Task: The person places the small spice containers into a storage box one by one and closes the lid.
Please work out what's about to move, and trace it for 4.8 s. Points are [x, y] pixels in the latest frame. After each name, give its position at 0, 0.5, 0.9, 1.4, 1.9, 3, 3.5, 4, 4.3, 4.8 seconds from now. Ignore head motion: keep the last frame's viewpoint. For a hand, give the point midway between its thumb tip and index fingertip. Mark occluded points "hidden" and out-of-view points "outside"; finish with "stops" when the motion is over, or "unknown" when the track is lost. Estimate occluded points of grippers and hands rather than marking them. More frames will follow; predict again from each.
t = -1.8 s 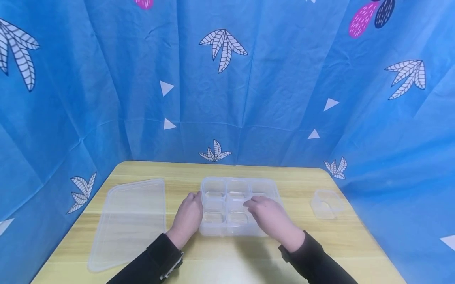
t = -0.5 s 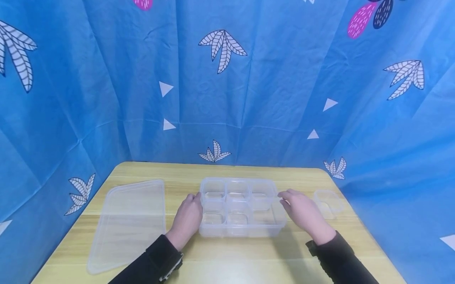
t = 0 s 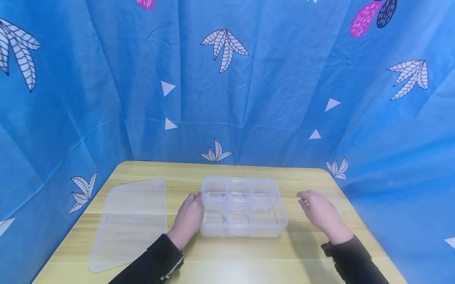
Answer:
small clear plastic spice container: [333, 202] [333, 202] [333, 202] [333, 202] [325, 205] [325, 207] [324, 207] [322, 202] [318, 200] [311, 197]
right hand: [294, 200] [305, 202] [313, 202] [317, 203] [318, 204] [318, 206] [318, 204] [314, 200] [311, 198] [304, 196]

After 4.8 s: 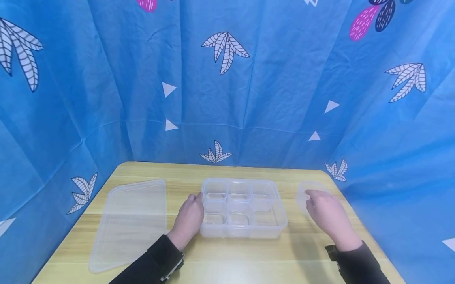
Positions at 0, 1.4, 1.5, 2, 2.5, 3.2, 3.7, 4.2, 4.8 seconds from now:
small clear plastic spice container: [311, 197] [291, 195] [290, 195] [281, 200] [274, 203] [270, 211] [268, 213] stops
right hand: [304, 196] [281, 201] [279, 202] [271, 207] [263, 209] [259, 213] [257, 215] [254, 216] [253, 217]

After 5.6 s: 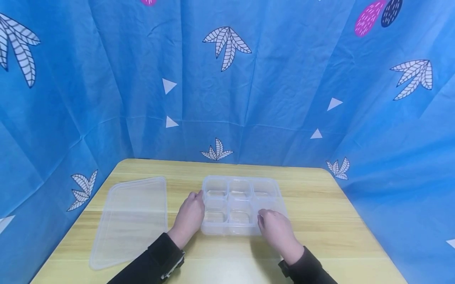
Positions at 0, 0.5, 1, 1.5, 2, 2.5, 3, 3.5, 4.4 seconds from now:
right hand: [256, 221] [254, 217] [255, 213] [262, 205] [271, 199] [276, 197] stops

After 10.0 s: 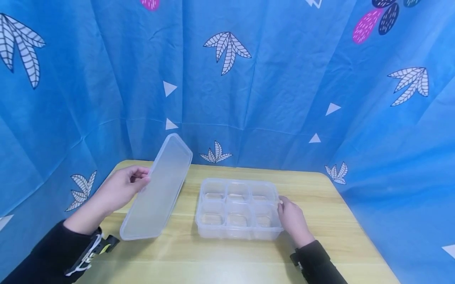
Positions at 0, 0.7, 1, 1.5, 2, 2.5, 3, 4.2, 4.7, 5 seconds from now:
translucent rectangular storage box lid: [159, 189] [181, 174] [191, 176] [204, 184] [216, 189] [223, 192] [227, 198] [230, 201] stops
left hand: [146, 176] [168, 181] [180, 185] [198, 196] [210, 207] [218, 215] [221, 221] [224, 225] stops

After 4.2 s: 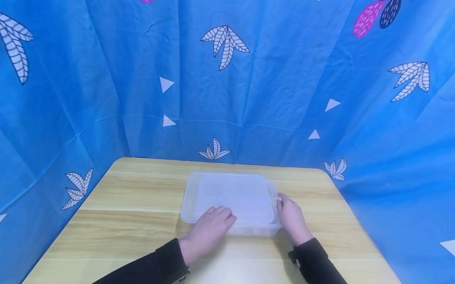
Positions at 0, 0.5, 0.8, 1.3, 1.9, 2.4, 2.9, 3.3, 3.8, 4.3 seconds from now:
left hand: [222, 223] [224, 224] [223, 224] [209, 207] [189, 189] [181, 189] [182, 193] [183, 194] [183, 192] [188, 190]
right hand: [274, 198] [274, 197] [274, 197] [274, 195] [272, 191] [268, 191] [266, 194] [264, 195] [264, 195] [270, 193]

